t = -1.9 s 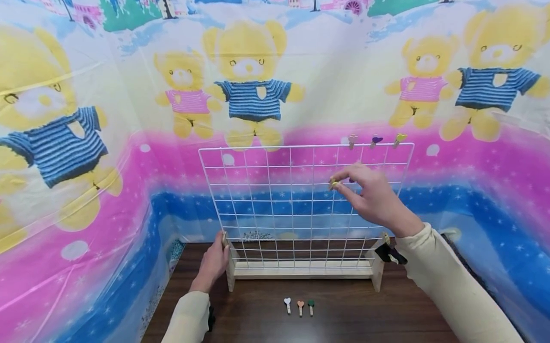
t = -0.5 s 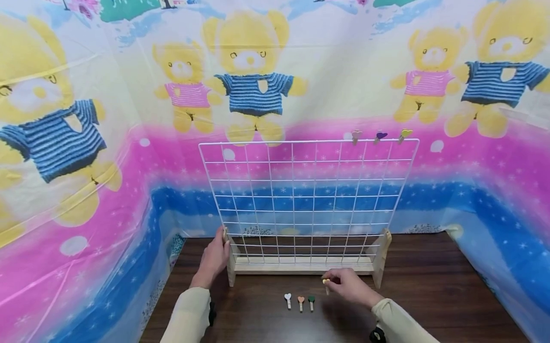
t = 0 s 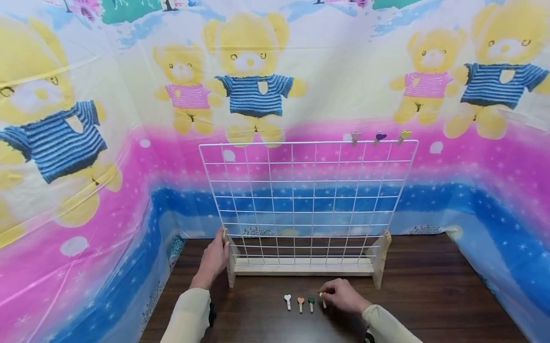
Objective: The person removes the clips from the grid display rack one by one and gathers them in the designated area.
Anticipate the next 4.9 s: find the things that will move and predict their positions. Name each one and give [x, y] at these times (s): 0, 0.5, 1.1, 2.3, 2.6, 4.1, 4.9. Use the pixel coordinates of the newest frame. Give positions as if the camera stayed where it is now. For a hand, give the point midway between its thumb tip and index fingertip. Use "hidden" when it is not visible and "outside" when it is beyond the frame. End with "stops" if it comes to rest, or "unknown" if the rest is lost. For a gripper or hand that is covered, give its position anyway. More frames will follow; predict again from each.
right hand: [313, 288] [313, 291] [312, 290] [327, 256] [332, 238] [350, 143] [346, 142]

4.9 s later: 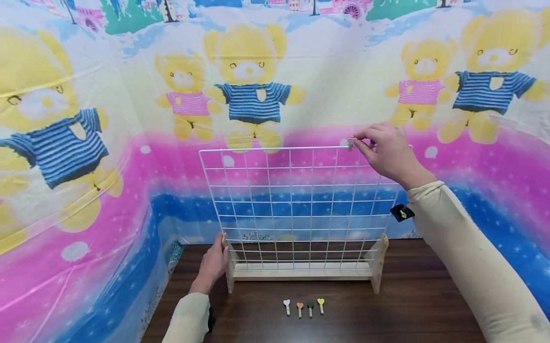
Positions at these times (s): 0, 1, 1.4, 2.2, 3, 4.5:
pink heart clip: [352, 144] [351, 144] [356, 148] [356, 184] [360, 218] [349, 276]
right hand: [342, 147] [342, 143] [346, 150] [349, 184] [350, 216] [338, 270]

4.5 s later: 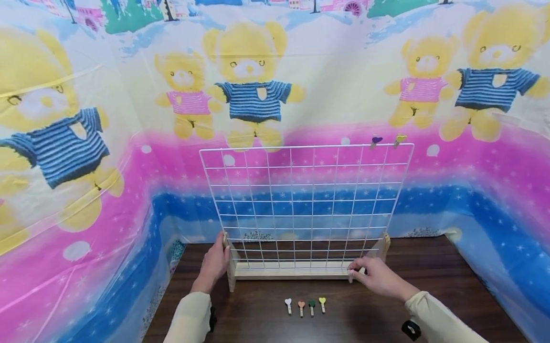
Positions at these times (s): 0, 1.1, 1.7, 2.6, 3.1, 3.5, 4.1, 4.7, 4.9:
pink heart clip: [351, 275] [336, 304] stops
right hand: [339, 269] [327, 296] [325, 296] [326, 292] [333, 262] [340, 226] [365, 154] [362, 140] [360, 139]

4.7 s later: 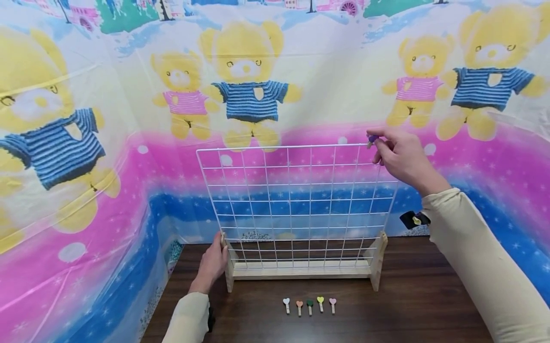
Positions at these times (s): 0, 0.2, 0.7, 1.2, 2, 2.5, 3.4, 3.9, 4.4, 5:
purple heart clip: [372, 139] [371, 140] [370, 139] [369, 140] [367, 150] [355, 211] [348, 282] [347, 304] stops
right hand: [358, 139] [357, 139] [356, 138] [356, 140] [356, 148] [344, 207] [335, 271] [336, 292] [336, 298] [335, 297]

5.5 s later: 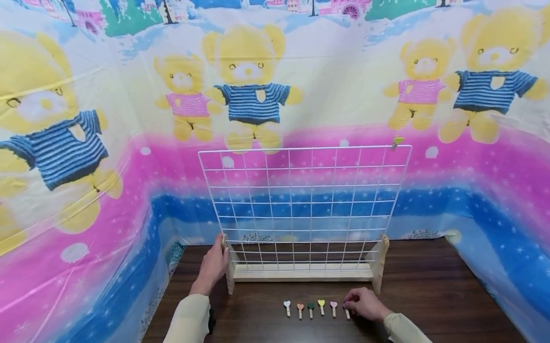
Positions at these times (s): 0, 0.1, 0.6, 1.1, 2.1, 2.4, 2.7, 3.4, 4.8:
yellow heart clip: [398, 141] [398, 141] [398, 141] [398, 141] [398, 141] [398, 141] [398, 141] [396, 141] [402, 164]
right hand: [336, 298] [338, 295] [345, 279] [348, 265] [374, 204] [389, 168] [395, 145] [382, 140] [386, 161]

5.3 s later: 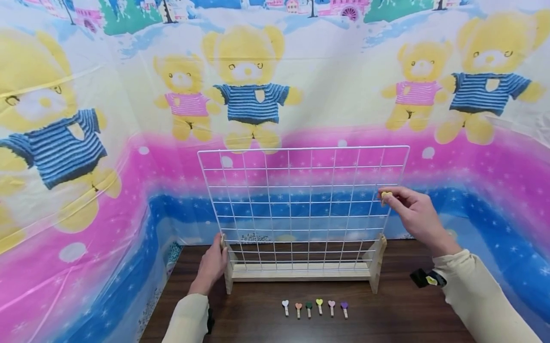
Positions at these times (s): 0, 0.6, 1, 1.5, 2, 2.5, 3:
yellow heart clip: [386, 196] [376, 224] [371, 245] [363, 270] [358, 287] [357, 299] [355, 301]
right hand: [371, 193] [363, 220] [357, 240] [350, 263] [347, 279] [346, 291] [345, 295]

